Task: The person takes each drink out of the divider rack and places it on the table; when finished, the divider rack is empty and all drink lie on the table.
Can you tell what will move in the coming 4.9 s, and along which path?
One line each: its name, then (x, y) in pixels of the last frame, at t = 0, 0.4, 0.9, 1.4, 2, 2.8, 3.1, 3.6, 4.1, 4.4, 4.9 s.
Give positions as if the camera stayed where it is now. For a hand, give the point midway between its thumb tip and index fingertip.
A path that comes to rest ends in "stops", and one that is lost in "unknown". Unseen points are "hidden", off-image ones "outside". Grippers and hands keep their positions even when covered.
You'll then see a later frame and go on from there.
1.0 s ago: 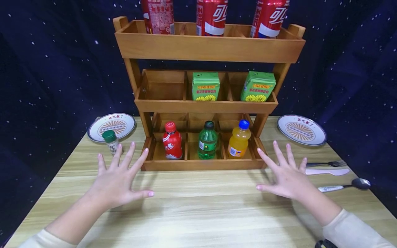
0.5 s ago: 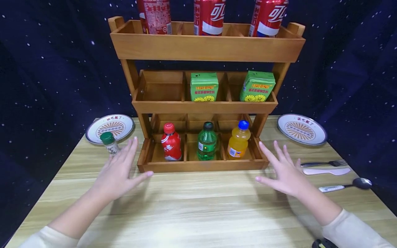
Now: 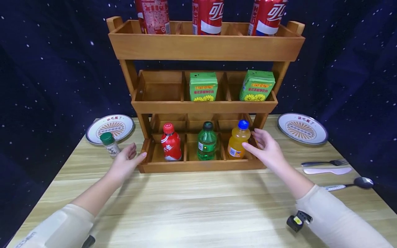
orange drink bottle with blue cap: (239, 141) (239, 141) (240, 141) (266, 134) (280, 139) (279, 143) stops
green soda bottle: (207, 143) (207, 143) (207, 143) (207, 143) (207, 143) (207, 143) (207, 143) (207, 143) (207, 142) (207, 143) (239, 141)
right hand: (244, 137) (235, 135) (237, 136) (264, 129) (276, 133) (275, 135) (280, 125) (218, 136) (201, 141) (202, 141) (233, 139)

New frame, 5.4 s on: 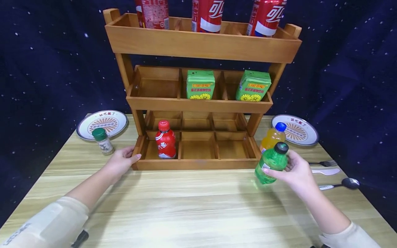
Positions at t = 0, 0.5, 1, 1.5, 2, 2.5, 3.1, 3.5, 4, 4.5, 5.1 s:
small red and white bottle: (166, 141) (166, 141) (166, 141) (166, 141) (166, 141) (166, 141) (169, 140) (194, 137) (238, 165) (242, 168) (243, 168)
right hand: (265, 159) (268, 162) (269, 159) (251, 137) (182, 140) (163, 141) (165, 139) (192, 135) (233, 159) (237, 162) (263, 101)

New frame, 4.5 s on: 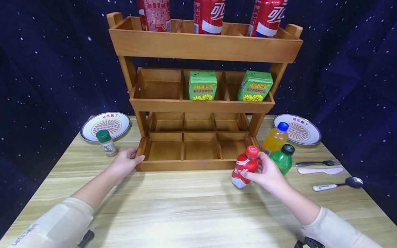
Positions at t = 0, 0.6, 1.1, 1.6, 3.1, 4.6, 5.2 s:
green drink carton: (256, 87) (256, 87) (256, 87) (257, 86) (208, 175) (212, 174) (212, 174)
right hand: (240, 162) (265, 101) (256, 85) (254, 84) (207, 170) (203, 86) (199, 87)

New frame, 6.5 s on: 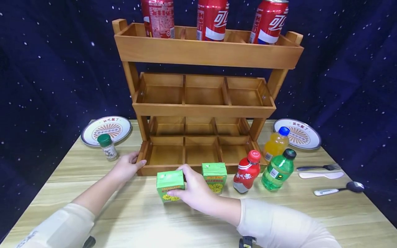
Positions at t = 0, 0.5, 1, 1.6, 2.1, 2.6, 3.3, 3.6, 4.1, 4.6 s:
green drink carton: (171, 186) (175, 182) (178, 180) stops
red cola can: (269, 22) (269, 22) (269, 22) (269, 22) (268, 23) (269, 19) (211, 109) (174, 171) (138, 196) (136, 194)
right hand: (169, 182) (174, 173) (178, 158) (273, 7) (265, 17) outside (207, 103) (173, 164) (138, 192) (135, 189)

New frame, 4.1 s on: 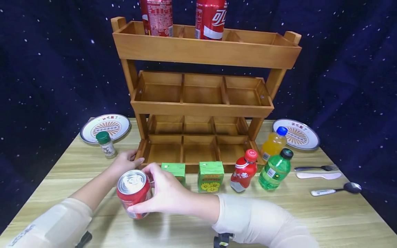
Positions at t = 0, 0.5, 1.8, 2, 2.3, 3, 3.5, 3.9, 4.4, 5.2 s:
red cola can: (211, 19) (211, 19) (211, 19) (211, 19) (211, 19) (214, 18) (210, 18) (182, 112) (165, 199) (161, 206)
right hand: (134, 189) (132, 187) (210, 18) (212, 1) (207, 8) (212, 4) outside (177, 103) (160, 195) (157, 200)

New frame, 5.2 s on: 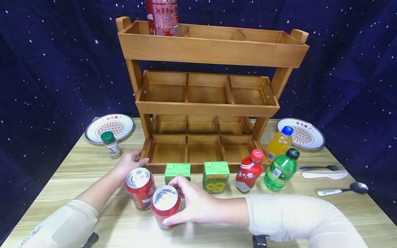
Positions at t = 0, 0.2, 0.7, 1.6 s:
right hand: (163, 201) (162, 194) (180, 68) unknown

